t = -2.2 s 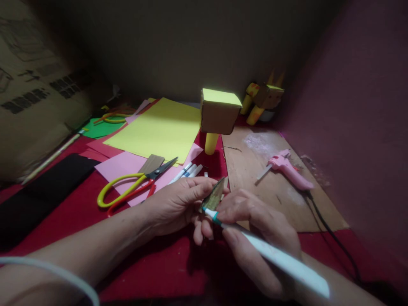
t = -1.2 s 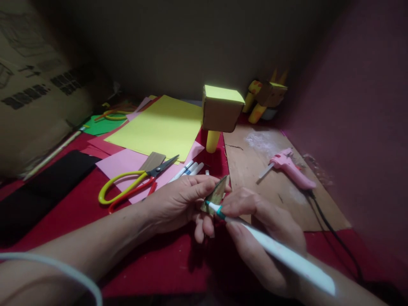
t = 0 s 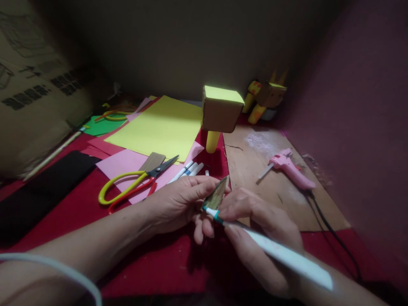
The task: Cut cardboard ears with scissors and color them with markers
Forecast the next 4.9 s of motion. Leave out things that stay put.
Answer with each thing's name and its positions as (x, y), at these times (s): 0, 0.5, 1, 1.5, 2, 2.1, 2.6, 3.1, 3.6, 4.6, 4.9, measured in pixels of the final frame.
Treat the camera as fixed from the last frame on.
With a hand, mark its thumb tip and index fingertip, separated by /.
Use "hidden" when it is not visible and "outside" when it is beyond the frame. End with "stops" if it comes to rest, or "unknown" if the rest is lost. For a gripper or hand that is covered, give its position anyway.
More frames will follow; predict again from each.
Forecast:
white marker with green tip: (269, 247) (299, 227) (288, 220) (284, 221) (285, 221) (287, 221) (288, 222) (290, 223) stops
left hand: (215, 181)/(229, 194) (214, 181)/(225, 194) (216, 184)/(227, 196) stops
right hand: (230, 230)/(220, 231) (256, 204)/(254, 200) (254, 198)/(249, 192) (251, 199)/(246, 191) (251, 200)/(247, 193) (253, 199)/(249, 192) (254, 200)/(249, 195) (254, 201)/(249, 196) (253, 204)/(248, 199) (254, 203)/(249, 198) (250, 203)/(247, 200)

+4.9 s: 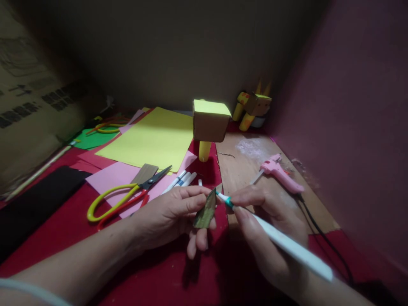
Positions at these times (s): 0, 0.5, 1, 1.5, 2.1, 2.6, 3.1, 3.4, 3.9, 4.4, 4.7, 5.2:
right hand: (239, 212)/(234, 210) (241, 215)/(235, 213) (241, 216)/(235, 216) (242, 215)/(234, 214) (241, 214)/(235, 212) (239, 213)/(233, 214) (238, 212)/(232, 212) (238, 213)/(233, 216) (237, 213)/(230, 219) (238, 212)/(233, 213) (239, 214)/(234, 217) (238, 214)/(232, 217)

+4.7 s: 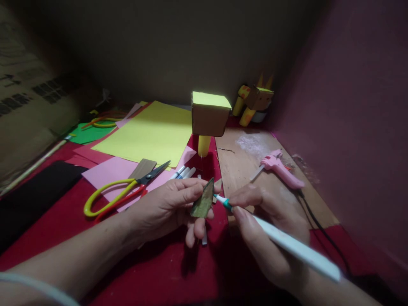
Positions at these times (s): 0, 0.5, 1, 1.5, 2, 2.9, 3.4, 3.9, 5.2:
white marker with green tip: (276, 235) (276, 235) (272, 235) (272, 235) (272, 236) (272, 236) (276, 237) (277, 238) (257, 239)
left hand: (206, 187)/(213, 198) (205, 186)/(211, 201) (204, 185)/(211, 200) (203, 183)/(216, 196) (203, 185)/(213, 198) (204, 184)/(214, 199) (203, 185)/(221, 191) (202, 183)/(220, 188) (211, 196)/(208, 206)
right hand: (239, 209)/(234, 212) (238, 209)/(231, 213) (237, 212)/(231, 213) (237, 213)/(231, 217) (236, 211)/(230, 217) (237, 210)/(232, 220) (239, 213)/(232, 220) (239, 213)/(233, 220) (226, 217)/(219, 217)

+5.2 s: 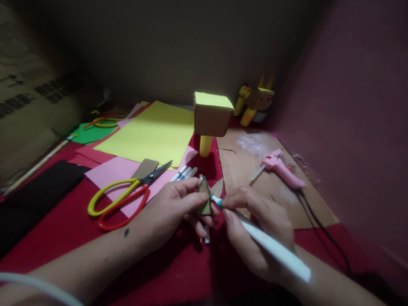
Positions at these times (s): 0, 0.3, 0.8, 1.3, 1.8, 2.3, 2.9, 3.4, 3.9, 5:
white marker with green tip: (260, 236) (258, 235) (257, 236) (258, 237) (260, 240) (265, 243) (260, 240) (262, 243) (261, 240) (260, 236)
right hand: (230, 216)/(223, 215) (227, 213)/(220, 213) (229, 213)/(221, 215) (227, 215)/(225, 220) (229, 216)/(226, 226) (232, 217)/(229, 232) (230, 215)/(225, 225) (231, 217)/(227, 232) (230, 215)/(225, 228) (229, 214)/(225, 224)

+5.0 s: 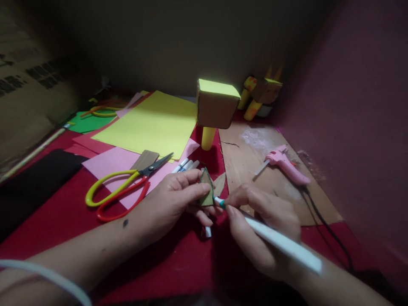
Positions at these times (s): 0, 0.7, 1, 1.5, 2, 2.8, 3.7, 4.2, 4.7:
green-colored cardboard triangle ear: (206, 190) (208, 191) (208, 192) (208, 191) (208, 192) (209, 196) stops
white marker with green tip: (266, 233) (268, 231) (265, 228) (267, 233) (272, 238) (271, 233) (280, 231) (274, 230) (275, 230)
left hand: (214, 186)/(216, 193) (216, 189)/(214, 197) (217, 190)/(215, 199) (216, 189)/(216, 198) (217, 190)/(217, 197) (219, 194)/(217, 203) stops
right hand: (233, 209)/(229, 219) (236, 206)/(230, 214) (234, 204)/(228, 211) (234, 211)/(231, 223) (237, 213)/(234, 230) (236, 209)/(233, 223) (243, 203)/(236, 216) (239, 204)/(236, 220) (237, 205)/(235, 219)

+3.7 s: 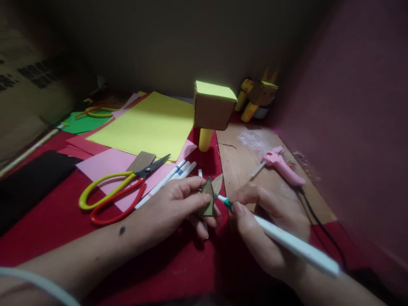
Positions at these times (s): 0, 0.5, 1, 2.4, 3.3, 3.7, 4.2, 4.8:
white marker with green tip: (275, 232) (270, 231) (271, 231) (273, 230) (270, 225) (273, 230) (273, 229) (256, 195)
left hand: (215, 197)/(216, 207) (216, 197)/(215, 207) (216, 196)/(216, 207) (218, 202)/(219, 210) (222, 205)/(227, 211) (219, 203)/(222, 213) (220, 206)/(224, 214) (219, 200)/(221, 201)
right hand: (239, 204)/(232, 218) (235, 205)/(233, 222) (234, 207)/(232, 221) (237, 207)/(231, 215) (238, 200)/(229, 207) (238, 205)/(234, 215) (238, 204)/(233, 210) (230, 193)/(233, 169)

